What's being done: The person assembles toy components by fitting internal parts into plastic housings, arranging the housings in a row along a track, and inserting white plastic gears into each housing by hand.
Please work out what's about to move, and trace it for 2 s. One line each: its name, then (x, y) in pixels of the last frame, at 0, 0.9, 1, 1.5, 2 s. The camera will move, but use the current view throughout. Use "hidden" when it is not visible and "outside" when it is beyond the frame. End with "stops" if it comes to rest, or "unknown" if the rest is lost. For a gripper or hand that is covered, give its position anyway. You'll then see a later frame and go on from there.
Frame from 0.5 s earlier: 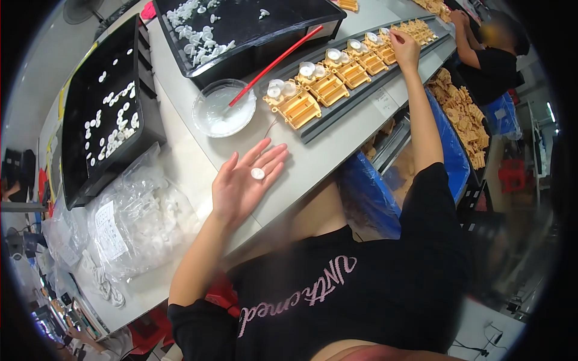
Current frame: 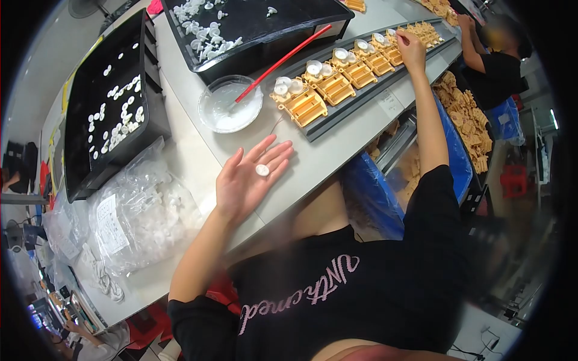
white plastic gear: (262, 170) (262, 170) (261, 170) (261, 170) (234, 173)

